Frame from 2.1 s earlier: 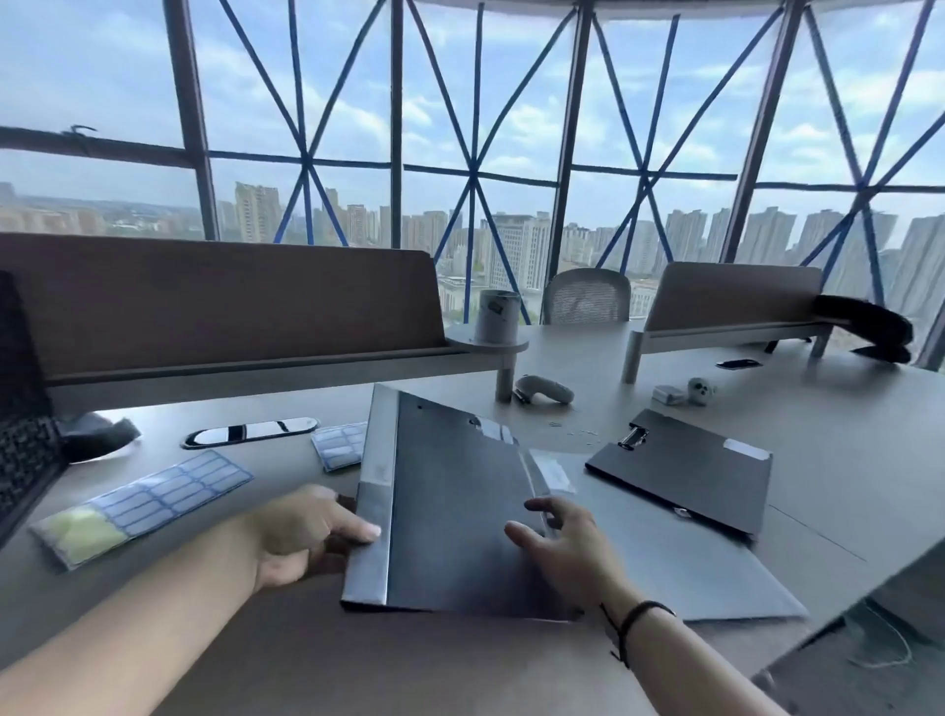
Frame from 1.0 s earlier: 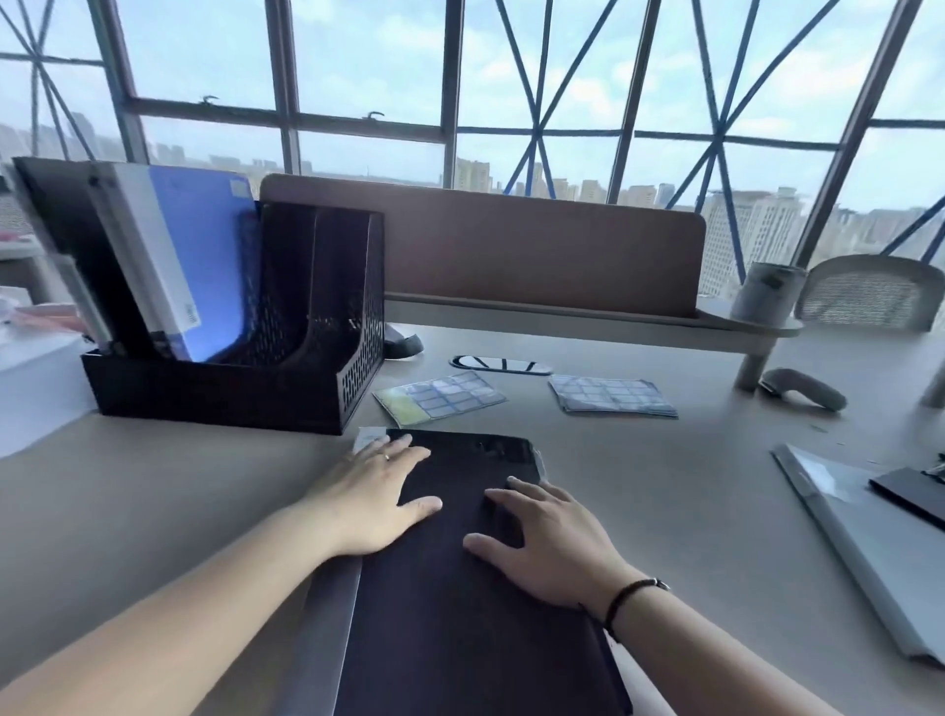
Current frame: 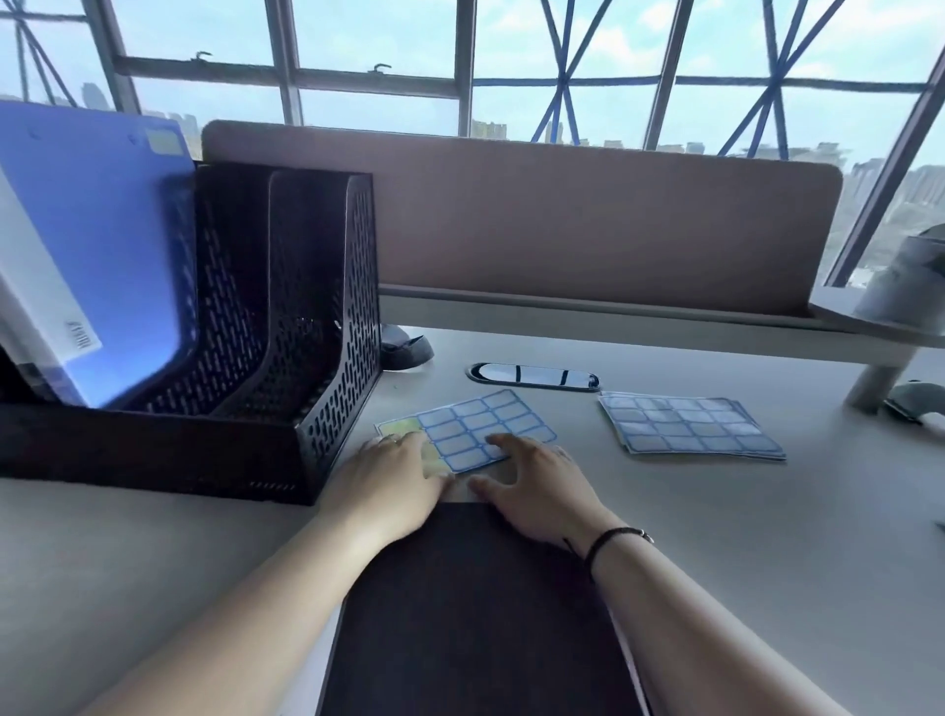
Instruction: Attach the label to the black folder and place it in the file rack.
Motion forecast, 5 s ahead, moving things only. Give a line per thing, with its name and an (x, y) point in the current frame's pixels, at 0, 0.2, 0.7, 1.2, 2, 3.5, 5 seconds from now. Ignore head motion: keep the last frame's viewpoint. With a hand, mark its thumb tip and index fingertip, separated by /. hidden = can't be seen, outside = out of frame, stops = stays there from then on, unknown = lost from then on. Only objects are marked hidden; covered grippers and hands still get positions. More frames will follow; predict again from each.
label sheet with exposed yellow backing: (470, 431) (470, 426) (483, 435) (487, 438) (483, 427) (456, 407) (468, 407)
left hand: (448, 465)/(429, 442) (449, 451)/(427, 460) (459, 446)/(432, 419) (460, 468)/(436, 424) (453, 420)/(413, 394) (478, 438)/(438, 353) (443, 431)/(436, 380)
right hand: (473, 473)/(488, 427) (474, 473)/(487, 426) (489, 462)/(499, 448) (482, 472)/(495, 430) (513, 447)/(511, 449) (469, 448)/(464, 452) (504, 441)/(497, 460)

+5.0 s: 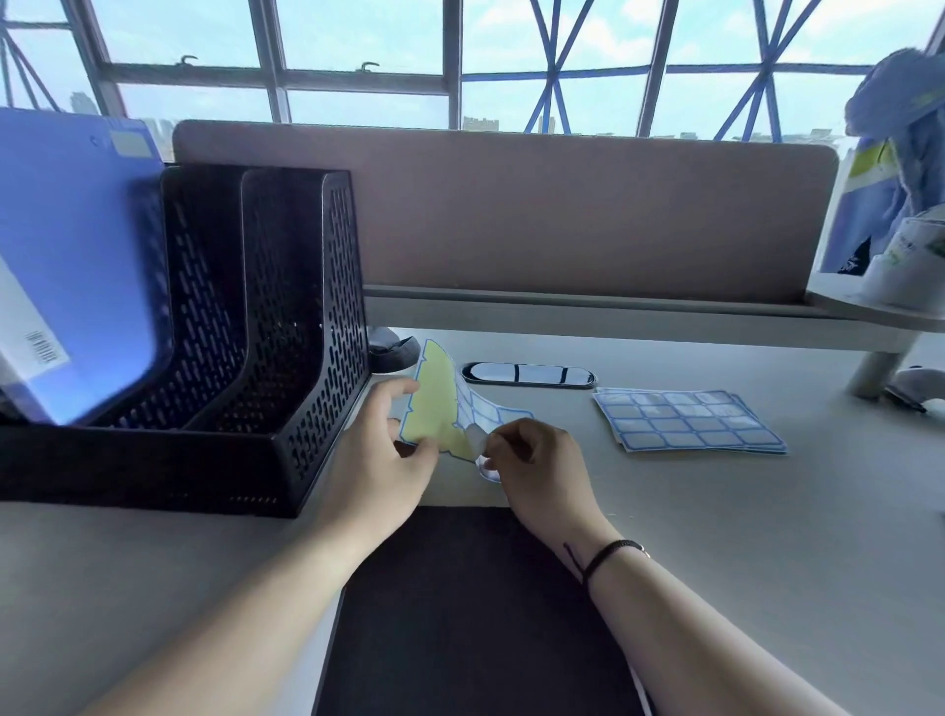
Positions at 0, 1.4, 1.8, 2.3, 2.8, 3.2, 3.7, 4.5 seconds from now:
label sheet with exposed yellow backing: (455, 410) (491, 458) stops
blue-bordered white label: (478, 443) (489, 409) (550, 462) (552, 496) (547, 505) (552, 508) (553, 517) (552, 530)
left hand: (432, 436)/(422, 383) (483, 417)/(481, 413) (536, 451)/(535, 453) (530, 494)/(529, 493) (523, 496)/(527, 473) (531, 498)/(529, 506) (532, 507)/(533, 511) (545, 517)/(523, 505)
right hand: (496, 444)/(489, 464) (484, 429)/(501, 427) (578, 464)/(589, 455) (569, 494)/(578, 489) (566, 506)/(579, 489) (572, 503)/(589, 491) (566, 510)/(592, 486) (564, 525)/(591, 490)

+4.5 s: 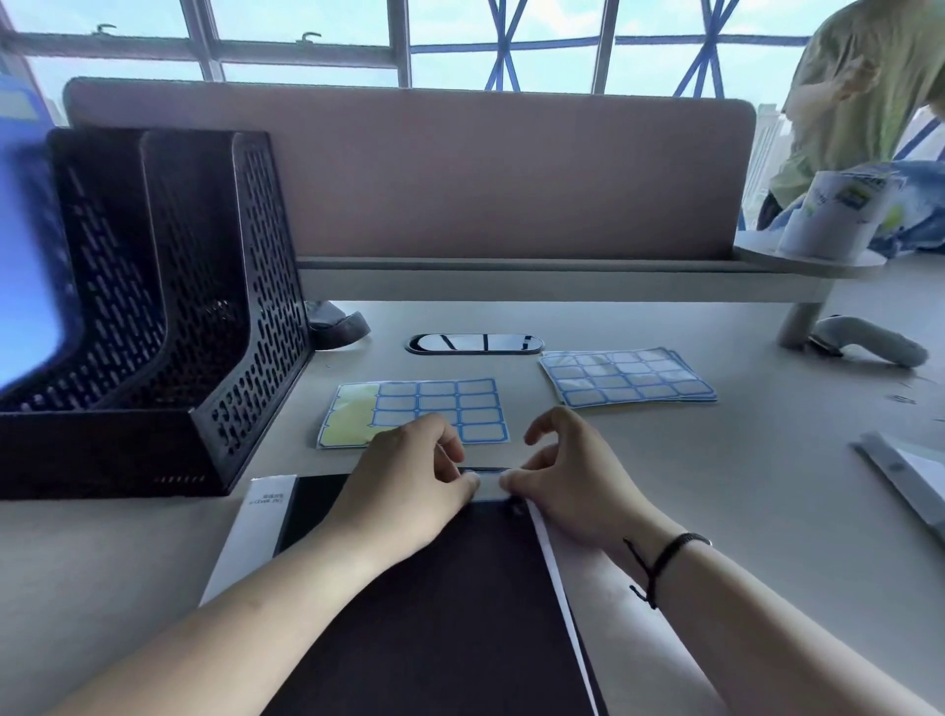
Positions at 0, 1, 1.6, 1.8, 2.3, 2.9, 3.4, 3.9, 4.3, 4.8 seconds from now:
blue-bordered white label: (489, 484) (489, 487) (490, 487) (486, 489) (476, 493) (485, 489) (483, 493) (486, 496) (485, 495) (486, 506)
left hand: (481, 473)/(458, 462) (479, 473)/(476, 469) (472, 509)/(480, 502) (470, 494)/(429, 517) (486, 522)/(449, 507) (488, 516)/(460, 491) (484, 509)/(481, 486) (468, 528)/(474, 509) (450, 535)/(480, 486) (346, 574)/(350, 493)
right hand: (502, 479)/(526, 444) (501, 479)/(522, 443) (515, 465)/(510, 458) (514, 475)/(490, 473) (518, 497)/(465, 480) (540, 485)/(511, 491) (528, 498)/(479, 498) (516, 503)/(484, 499) (530, 500)/(492, 487) (495, 571)/(519, 558)

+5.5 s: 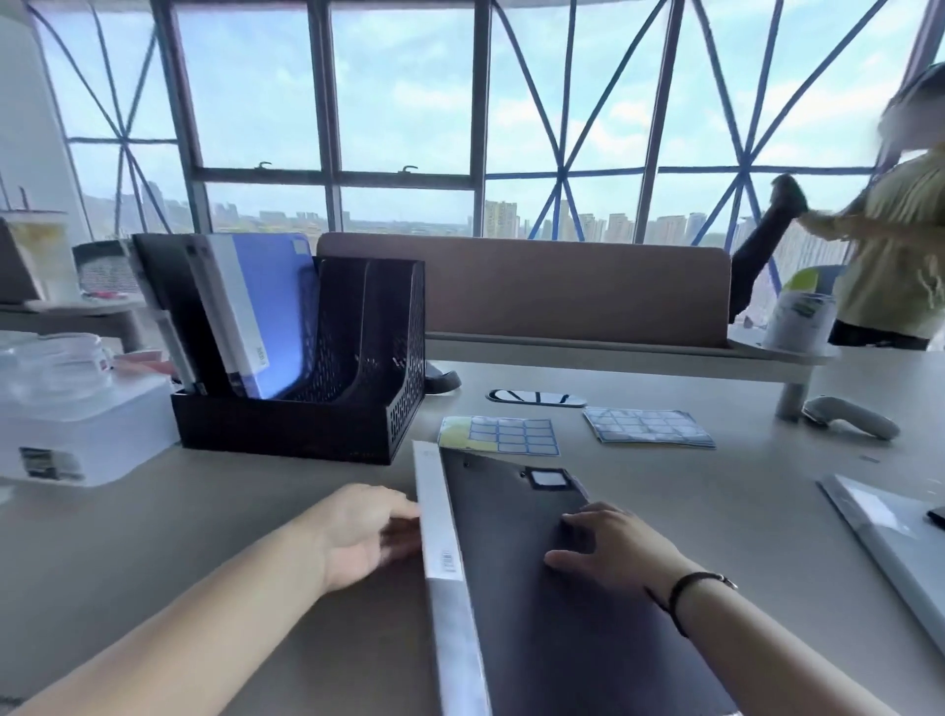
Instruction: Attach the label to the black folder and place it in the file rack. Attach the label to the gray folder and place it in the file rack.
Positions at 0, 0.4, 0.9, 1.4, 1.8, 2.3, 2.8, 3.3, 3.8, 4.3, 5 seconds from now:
black folder with silver spine: (524, 583) (493, 551) (324, 448) (229, 292) (273, 277) (297, 281) (298, 276) (311, 314) (302, 320) stops
blue-bordered white label: (548, 478) (525, 456) (349, 328) (253, 171) (291, 168) (323, 192) (326, 189) (344, 236) (332, 248) stops
left hand: (420, 520)/(436, 510) (399, 525)/(414, 499) (215, 444)/(233, 416) (148, 302)/(151, 266) (226, 288)/(227, 254) (255, 289)/(257, 269) (260, 294)/(261, 272) (279, 338)/(275, 318) (281, 356)/(251, 309) (374, 360)/(368, 318) (738, 478)/(739, 440)
right hand: (543, 553)/(562, 512) (500, 520)/(515, 500) (322, 453)/(347, 395) (221, 342)/(251, 283) (246, 315)/(284, 275) (273, 321)/(301, 287) (269, 319)/(302, 285) (282, 348)/(320, 320) (290, 372)/(318, 337) (381, 383)/(391, 349) (749, 491)/(760, 447)

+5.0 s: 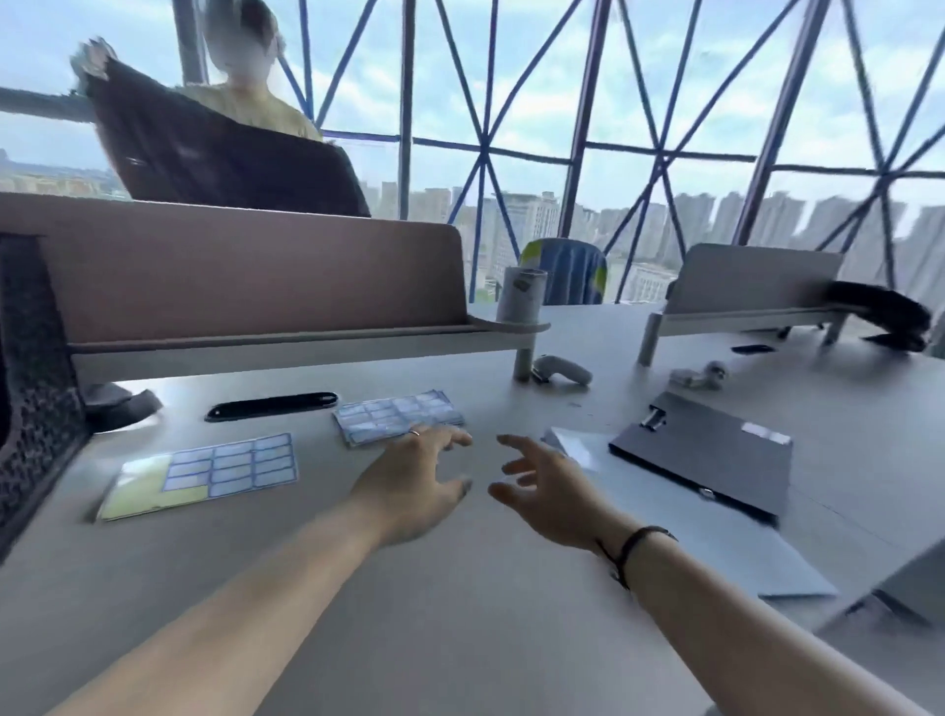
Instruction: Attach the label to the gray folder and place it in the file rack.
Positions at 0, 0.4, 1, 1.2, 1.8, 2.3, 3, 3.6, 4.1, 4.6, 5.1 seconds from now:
translucent gray folder: (687, 531) (687, 531) (685, 528) (663, 534) (477, 580) (270, 681) (237, 662) stops
label sheet with exposed yellow backing: (202, 475) (202, 475) (202, 475) (202, 475) (202, 475) (202, 475) (202, 475) (216, 462) (218, 454) (218, 456) (215, 462)
blue-bordered white label: hidden hidden hidden hidden hidden hidden hidden (188, 449) (202, 446) (213, 449) (215, 455)
left hand: (475, 477)/(474, 435) (636, 501)/(601, 470) (626, 491)/(608, 471) (624, 507)/(592, 461) (450, 572)/(423, 509) (270, 572)/(243, 528) (189, 556)/(165, 510) (172, 471)/(150, 434) (193, 468)/(140, 422) (204, 475)/(166, 407) (204, 475)/(200, 412)
right hand: (487, 485)/(495, 433) (651, 524)/(666, 482) (665, 551)/(670, 514) (658, 570)/(665, 507) (520, 558)/(524, 500) (294, 669)/(311, 587) (220, 529)/(232, 503) (199, 504)/(207, 473) (200, 484)/(216, 456) (202, 475)/(217, 443) (211, 477)/(216, 444)

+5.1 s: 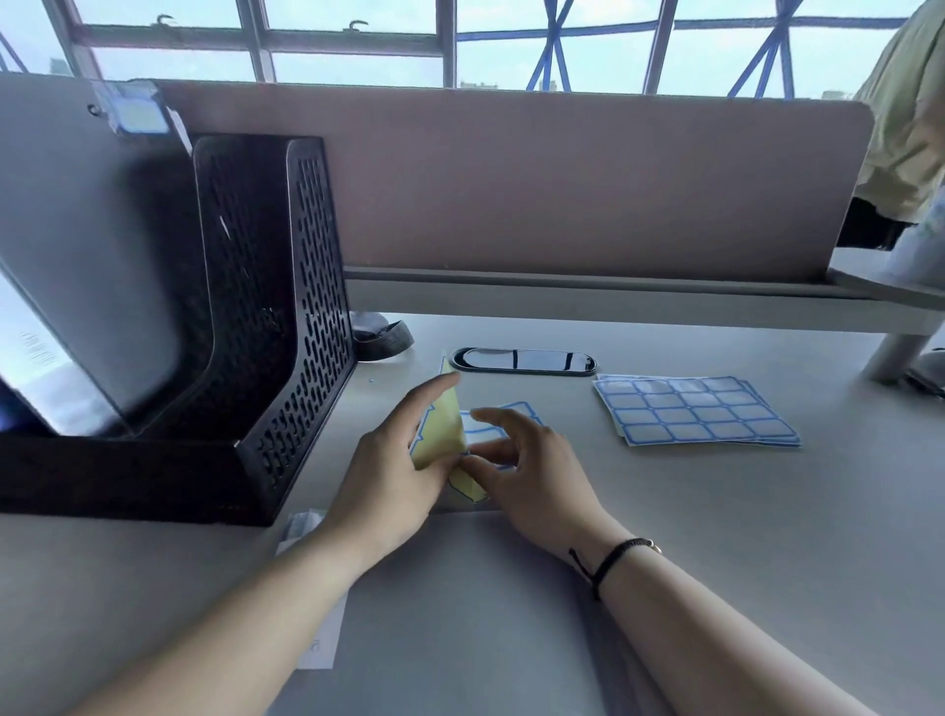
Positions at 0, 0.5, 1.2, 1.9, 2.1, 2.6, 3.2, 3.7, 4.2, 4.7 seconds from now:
label sheet with exposed yellow backing: (465, 433) (466, 434) (463, 437) (471, 429) (468, 429) (468, 430) (470, 435) (470, 435) (472, 452) (472, 452)
blue-bordered white label: (471, 431) (472, 434) (471, 438) (481, 432) (483, 438) (490, 435) (496, 433) (503, 431) (476, 423) (472, 434)
left hand: (457, 453)/(462, 376) (453, 456)/(463, 387) (461, 454)/(463, 385) (456, 452)/(454, 375) (445, 452)/(442, 371) (426, 448)/(413, 378) (430, 452)/(410, 389) (433, 449)/(409, 388) (468, 418)/(457, 446) (452, 431)/(458, 440)
right hand: (465, 458)/(470, 413) (469, 453)/(468, 412) (475, 452)/(468, 419) (487, 444)/(493, 412) (495, 439)/(499, 414) (507, 430)/(511, 411) (520, 429)/(520, 408) (528, 428)/(525, 405) (495, 422)/(510, 406) (479, 435)/(490, 423)

